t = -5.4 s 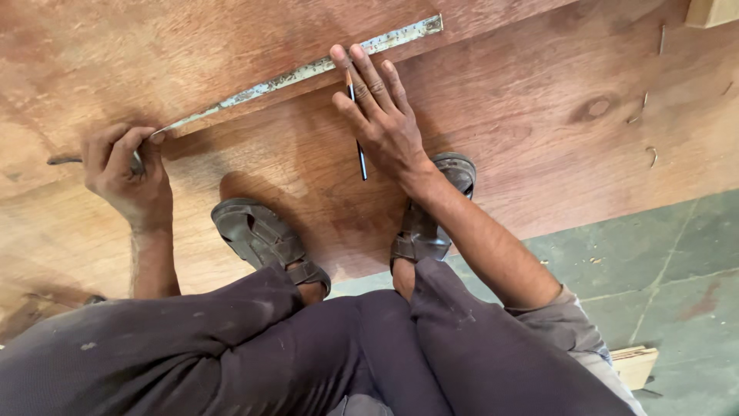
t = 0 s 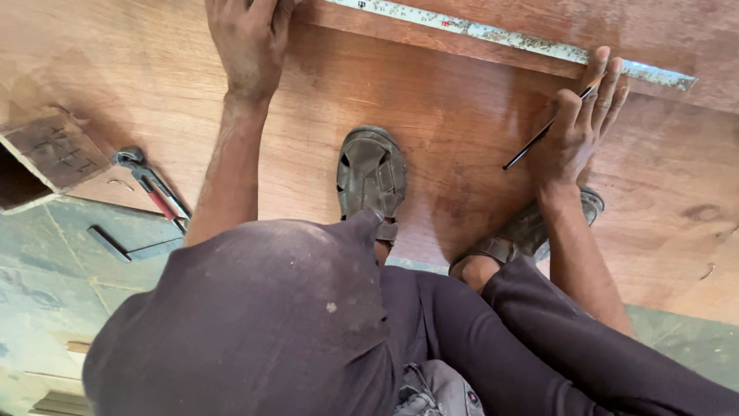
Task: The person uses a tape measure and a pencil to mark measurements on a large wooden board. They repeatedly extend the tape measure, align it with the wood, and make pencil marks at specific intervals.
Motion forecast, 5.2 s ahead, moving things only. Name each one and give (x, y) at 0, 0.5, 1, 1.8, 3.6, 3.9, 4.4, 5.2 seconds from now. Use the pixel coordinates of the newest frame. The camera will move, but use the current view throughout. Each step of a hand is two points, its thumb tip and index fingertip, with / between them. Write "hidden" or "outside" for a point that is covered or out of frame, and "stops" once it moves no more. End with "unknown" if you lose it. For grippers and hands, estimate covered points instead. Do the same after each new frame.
metal tape measure with orange case: (485, 32) (529, 39) (494, 28) (490, 25) (451, 32) (420, 94) (303, 117) (384, 98)
black and silver pencil: (548, 128) (548, 126) (551, 130) (555, 116) (548, 123) (501, 175) (452, 193) (433, 142)
right hand: (561, 93)/(561, 99) (566, 92)/(563, 98) (571, 94)/(566, 98) (570, 101)/(566, 97) (556, 98)/(556, 102) (495, 139)/(503, 137) (437, 152)/(440, 152) (412, 123)/(425, 114)

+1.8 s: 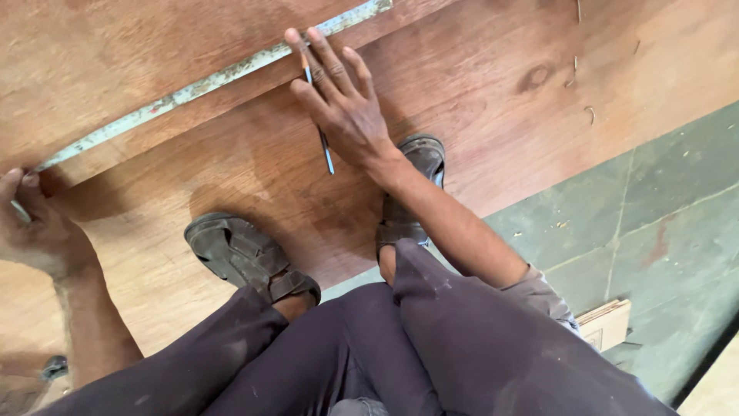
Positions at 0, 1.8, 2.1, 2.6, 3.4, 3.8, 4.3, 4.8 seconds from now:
metal tape measure with orange case: (196, 89) (182, 112) (169, 186) (123, 252) (159, 201) (120, 200) (151, 198) (227, 158)
black and silver pencil: (318, 113) (335, 114) (313, 190) (240, 250) (212, 213) (219, 182) (246, 206) (272, 183)
left hand: (19, 177)/(20, 171) (66, 182)/(66, 178) (137, 225)/(127, 220) (124, 241)/(123, 238) (101, 205)/(115, 195) (42, 236)/(51, 233) (84, 208)/(84, 205) (227, 172)/(221, 156)
right hand: (319, 93)/(309, 94) (322, 92)/(325, 95) (291, 162)/(289, 159) (219, 219)/(211, 223) (198, 204)/(188, 196) (201, 177)/(200, 174) (219, 202)/(227, 192) (229, 173)/(245, 171)

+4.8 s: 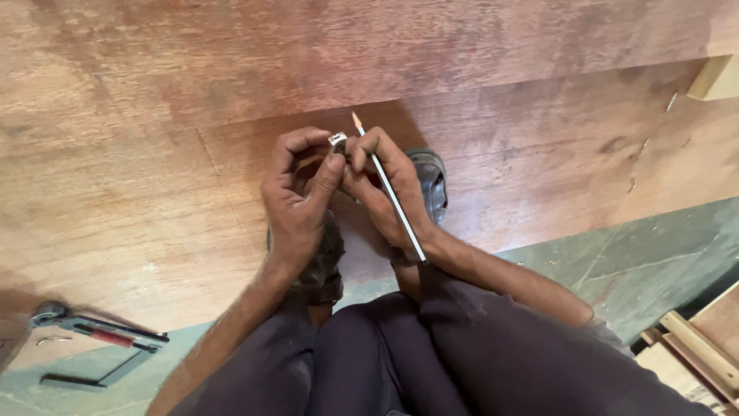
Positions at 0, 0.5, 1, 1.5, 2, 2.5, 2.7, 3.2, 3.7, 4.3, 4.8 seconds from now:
metal tape measure with orange case: (338, 146) (370, 148) (365, 100) (365, 98) (371, 78) (404, 58) (405, 57) (404, 54) (394, 52) (301, 52) (284, 48)
black and silver pencil: (389, 188) (447, 185) (534, 142) (510, 129) (483, 140) (468, 118) (467, 117) (466, 114) (457, 108) (450, 103) (455, 99)
left hand: (335, 162)/(326, 139) (356, 160)/(352, 129) (245, 129)/(232, 122) (242, 123)/(224, 119) (257, 100)/(244, 94) (276, 85)/(264, 81) (279, 84)/(265, 79) (280, 83)/(265, 77) (256, 78)/(237, 69) (101, 78)/(70, 78) (101, 75)/(70, 72)
right hand: (339, 165)/(359, 168) (398, 142)/(421, 155) (516, 79)/(533, 110) (490, 70)/(507, 95) (471, 90)/(485, 111) (459, 82)/(476, 81) (460, 81)/(474, 83) (459, 78)/(472, 79) (442, 73)/(450, 78) (445, 67)/(449, 73) (440, 71)/(453, 76)

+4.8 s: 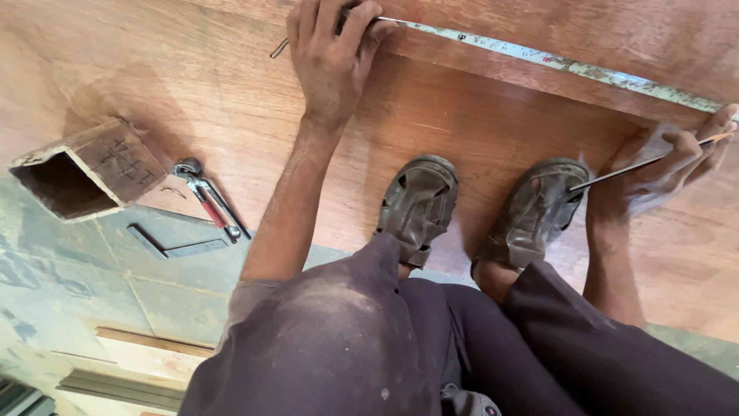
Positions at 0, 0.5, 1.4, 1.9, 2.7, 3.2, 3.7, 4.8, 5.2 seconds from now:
metal tape measure with orange case: (537, 57) (530, 56) (544, 58) (542, 60) (555, 67) (565, 70) (568, 70) (574, 77) (575, 75)
left hand: (394, 21)/(376, 11) (393, 26)/(375, 12) (398, 25)/(379, 14) (396, 27)/(378, 16) (399, 28)/(381, 17) stops
right hand: (648, 131)/(661, 141) (645, 145)/(660, 145) (653, 139)/(661, 139) (649, 130)/(657, 140) (646, 141)/(656, 141) (650, 133)/(655, 140) (657, 142)/(665, 138) stops

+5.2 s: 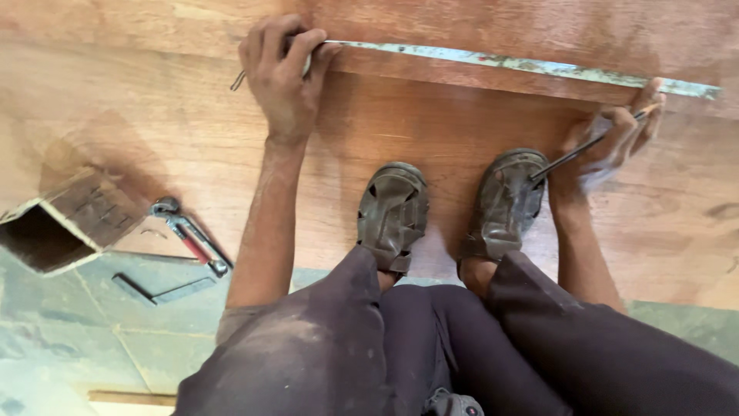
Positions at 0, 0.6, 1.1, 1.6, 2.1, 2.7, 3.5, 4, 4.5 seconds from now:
metal tape measure with orange case: (508, 62) (492, 55) (472, 41) (461, 43) (458, 49) (465, 48) (475, 56) (481, 58) (484, 61)
black and silver pencil: (595, 141) (598, 136) (601, 128) (588, 140) (584, 148) (588, 148) (606, 154) stops
left hand: (340, 45)/(322, 36) (341, 42)/(322, 33) (337, 30)/(319, 18) (327, 28)/(310, 13) (327, 33)/(311, 19) (327, 27)/(309, 14) (329, 30)/(310, 17) (332, 31)/(315, 20) (334, 32)/(316, 22)
right hand: (601, 112)/(602, 119) (599, 118)/(605, 111) (579, 115)/(583, 114) (596, 114)/(599, 111) (583, 120)/(584, 117) (582, 119)/(581, 116) (584, 149)/(584, 149) (583, 156)/(586, 156) (580, 158)/(585, 158)

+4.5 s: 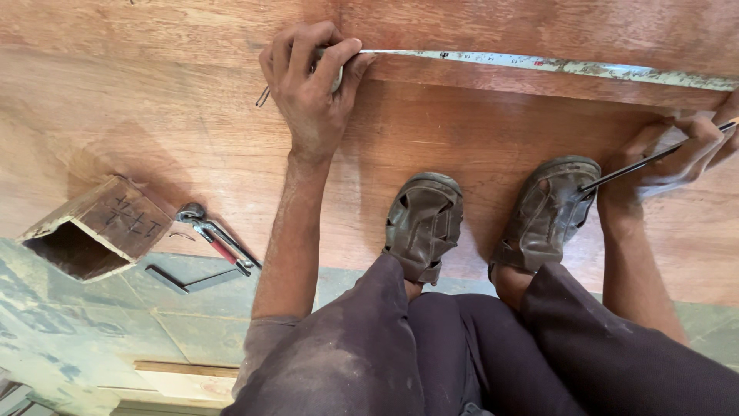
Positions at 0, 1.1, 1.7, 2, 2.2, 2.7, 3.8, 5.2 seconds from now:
metal tape measure with orange case: (533, 62) (533, 61) (534, 57) (540, 66) (539, 85) (466, 123) (436, 138) (515, 99)
black and silver pencil: (658, 156) (659, 154) (665, 150) (665, 156) (650, 171) (575, 166) (471, 170) (569, 141)
left hand: (376, 56)/(358, 48) (375, 57)/(358, 48) (374, 56)/(356, 47) (373, 60)/(352, 50) (385, 81)/(375, 70) (435, 123)/(417, 119) (435, 169)/(421, 112) (390, 68)/(375, 65)
right hand: (626, 156)/(632, 156) (629, 157)/(637, 158) (625, 150)/(621, 151) (670, 124)/(674, 128) (662, 139)/(675, 134) (570, 102)/(576, 97) (432, 168)/(441, 117) (539, 101)/(564, 110)

